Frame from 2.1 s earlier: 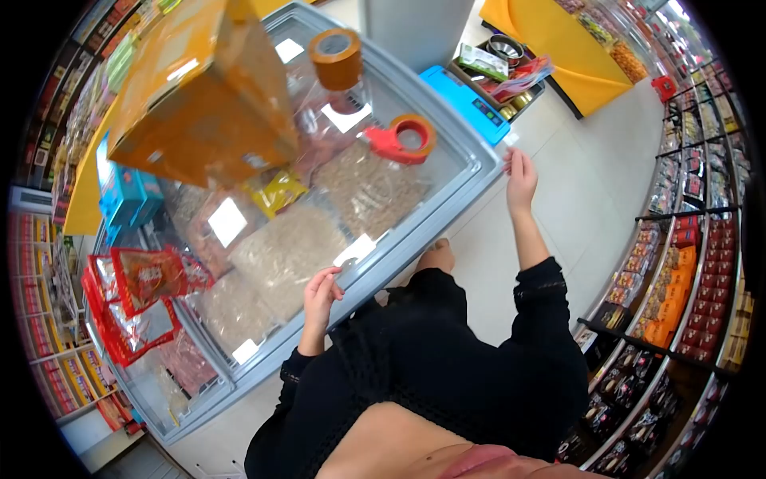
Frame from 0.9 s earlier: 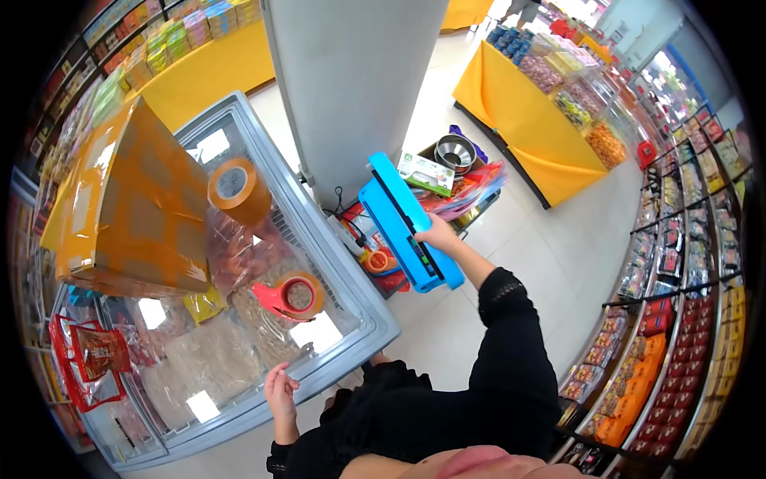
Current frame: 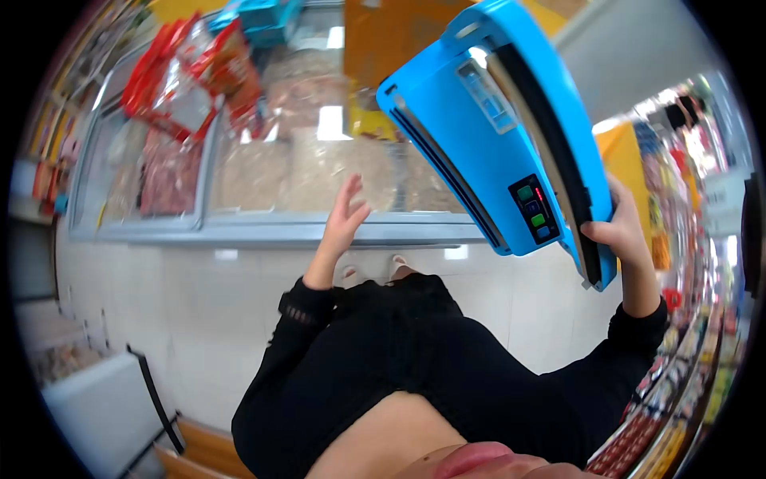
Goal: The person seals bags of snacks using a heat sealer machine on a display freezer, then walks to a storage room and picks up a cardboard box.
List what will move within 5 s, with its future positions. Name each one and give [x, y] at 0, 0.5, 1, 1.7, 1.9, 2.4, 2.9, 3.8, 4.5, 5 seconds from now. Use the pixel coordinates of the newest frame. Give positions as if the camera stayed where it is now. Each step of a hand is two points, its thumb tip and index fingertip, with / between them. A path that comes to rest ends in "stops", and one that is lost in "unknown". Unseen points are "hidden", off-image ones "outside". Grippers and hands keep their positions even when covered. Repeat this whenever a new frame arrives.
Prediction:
blue heat sealer machine: [503, 144] [413, 156] [391, 132] [383, 131] [384, 126] [376, 133] [390, 123] stops
red snack bag: [233, 72] [233, 72] [233, 72] [233, 72] [233, 72] [233, 72] [233, 72] [248, 68] [250, 95] [248, 88]
red snack bag: [182, 98] [182, 98] [182, 98] [182, 98] [182, 98] [192, 102] [199, 83] [204, 85] [236, 134] [246, 139]
left hand: [367, 206]/[356, 176] [332, 184]/[320, 176] [328, 171]/[313, 170] [236, 153]/[225, 145] [234, 141]/[226, 132] [190, 133]/[175, 132] [185, 113]/[183, 109] [184, 112]/[184, 111] [254, 155]/[224, 141] [210, 147]/[187, 140]
right hand: [589, 227]/[578, 172] [480, 157]/[446, 129] [441, 101]/[413, 96] [429, 95]/[405, 92] [425, 94]/[406, 87] [416, 86]/[405, 69] [245, 88]/[251, 60] [245, 54]/[253, 35] [251, 135]/[256, 120] [247, 124]/[249, 116]

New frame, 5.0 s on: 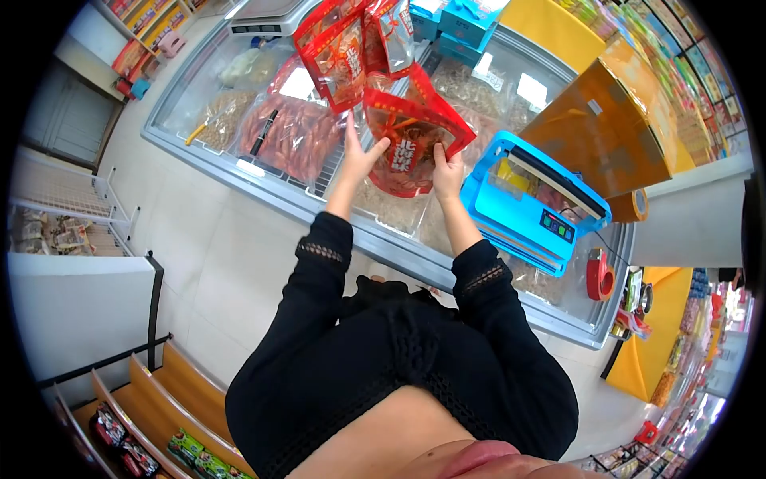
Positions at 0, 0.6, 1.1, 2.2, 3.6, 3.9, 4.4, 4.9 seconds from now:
blue heat sealer machine: [529, 207] [529, 207] [529, 207] [529, 207] [526, 228] [517, 226] stops
red snack bag: [437, 102] [456, 128] hidden [463, 326] [486, 340] [477, 338] [484, 335] [484, 332]
red snack bag: [407, 146] [460, 206] [547, 326] [506, 291] [508, 293] [505, 294] [511, 295] [515, 295]
left hand: [382, 139]/[354, 115] [450, 184]/[458, 154] [550, 292]/[551, 284] [502, 239]/[499, 247] [499, 241]/[500, 244] [494, 244]/[494, 247] [498, 246]/[495, 248] [455, 178]/[444, 190]
right hand: [437, 144]/[439, 136] [513, 201]/[505, 184] [580, 308]/[575, 295] [530, 265]/[523, 267] [572, 271]/[583, 262] [559, 281]/[563, 279] [538, 269]/[533, 270] [583, 254]/[573, 259]

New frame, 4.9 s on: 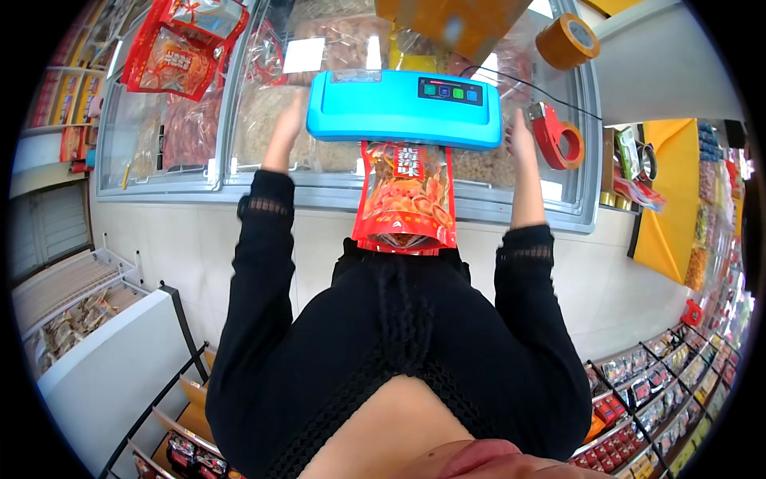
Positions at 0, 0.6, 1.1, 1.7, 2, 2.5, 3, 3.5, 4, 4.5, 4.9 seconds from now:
red snack bag: hidden hidden hidden hidden hidden hidden hidden [134, 71] [134, 71] [139, 65] [119, 117]
red snack bag: [206, 17] [206, 17] [206, 17] [206, 17] [206, 17] [206, 17] [206, 17] [206, 17] [206, 17] [206, 17] [217, 1]
left hand: [298, 96]/[304, 111] [310, 97]/[328, 100] [318, 92]/[319, 111] [317, 89]/[315, 104] [315, 91]/[314, 107] [313, 92]/[315, 106] [315, 97]/[315, 109] [175, 125]/[170, 122] [147, 121]/[147, 115] [156, 78]/[159, 74] [134, 126]/[141, 122]
right hand: [513, 114]/[507, 124] [507, 115]/[490, 119] [498, 104]/[496, 122] [461, 107]/[462, 94] [447, 109]/[455, 93] [495, 107]/[493, 115] [494, 109]/[494, 118] [349, 82]/[355, 75] [193, 92]/[197, 80] [193, 56]/[207, 27] [207, 16]/[221, 1]

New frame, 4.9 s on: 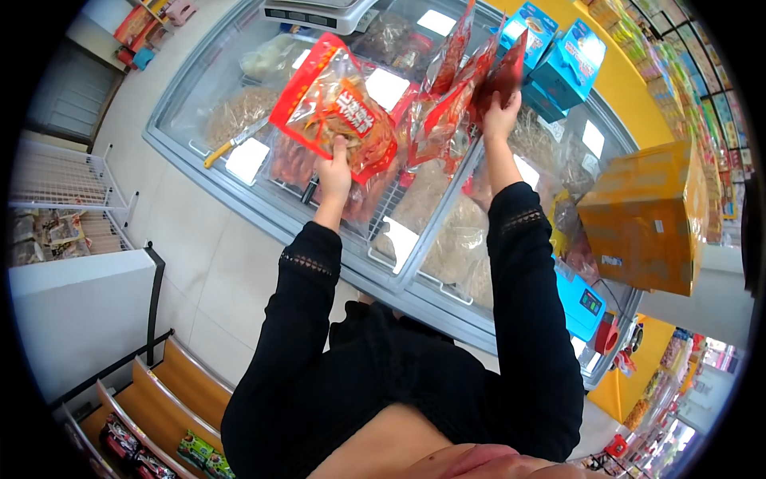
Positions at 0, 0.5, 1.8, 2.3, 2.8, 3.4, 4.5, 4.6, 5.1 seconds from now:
red snack bag: [337, 110] [348, 146] [372, 167] stops
red snack bag: [503, 78] [549, 195] [487, 249] stops
left hand: [340, 139]/[345, 137] [341, 158]/[344, 160] [434, 299]/[439, 293] [493, 342]/[495, 338] [547, 288]/[536, 269] [551, 277]/[526, 271] [548, 275]/[525, 270] [549, 276]/[526, 271] [553, 279]/[529, 274]
right hand: [496, 92]/[514, 89] [570, 219]/[567, 211] [479, 316]/[483, 308] [575, 405]/[574, 399] [603, 336]/[602, 331] [601, 323]/[597, 324] stops

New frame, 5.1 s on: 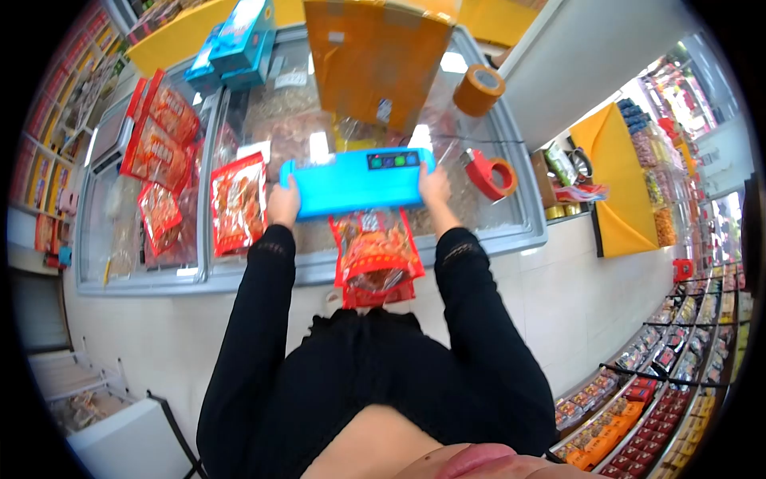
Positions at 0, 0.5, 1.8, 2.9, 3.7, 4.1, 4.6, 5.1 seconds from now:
blue heat sealer machine: [358, 181] [357, 183] [359, 161] stops
red snack bag: [378, 296] [378, 296] hidden [215, 114] [224, 135] stops
red snack bag: [376, 247] [376, 247] [371, 249] [235, 107] [258, 117] stops
red snack bag: [159, 217] [159, 217] [159, 217] [159, 217] [159, 217] [159, 217] [160, 218] [186, 228]
red snack bag: [238, 204] [238, 204] [238, 204] [238, 204] [231, 211] [168, 249] [127, 311] [145, 253]
left hand: [291, 176]/[283, 191] [291, 178]/[279, 199] [345, 236]/[357, 242] [211, 122]/[213, 118] [214, 226]/[218, 220] [169, 269]/[171, 257] [127, 326]/[128, 314] [156, 263]/[153, 254]
right hand: [424, 164]/[437, 171] [425, 164]/[438, 177] [398, 233]/[388, 237] [226, 99]/[241, 90] [231, 208]/[241, 202] [173, 234]/[176, 229] [153, 219]/[164, 215] [192, 257]/[194, 212]

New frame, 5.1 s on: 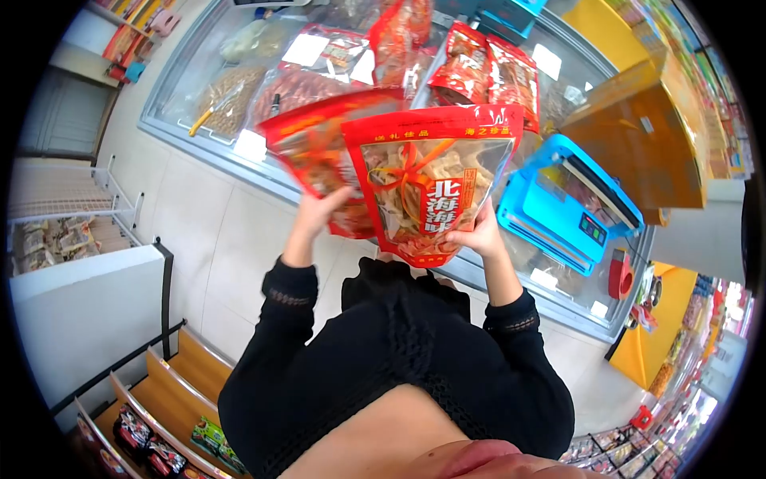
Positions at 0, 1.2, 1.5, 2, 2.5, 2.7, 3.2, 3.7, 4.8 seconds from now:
blue heat sealer machine: [566, 208] [566, 208] [566, 208] [566, 208] [566, 208] [566, 208] [566, 208] [571, 218] [560, 229]
red snack bag: [431, 182] [493, 208] [546, 257] [534, 302] [536, 287] [536, 286] [539, 288] [538, 286] [536, 294]
red snack bag: [317, 156] [446, 165] [470, 223] [494, 292] [506, 334] [506, 335] [510, 337] hidden hidden
left hand: [346, 190]/[337, 170] [482, 186]/[478, 172] [553, 220]/[550, 205] [545, 263]/[543, 263] [539, 237]/[533, 247] [540, 239]/[535, 248] [541, 241]/[539, 245] [542, 242]/[538, 246] [529, 243]/[526, 246]
right hand: [446, 239]/[463, 179] [536, 179]/[531, 167] [602, 228]/[602, 212] [573, 276]/[568, 269] [569, 258]/[563, 258] [569, 258]/[563, 261] [573, 262]/[567, 266] [648, 238]/[642, 236] [573, 271]/[568, 272]

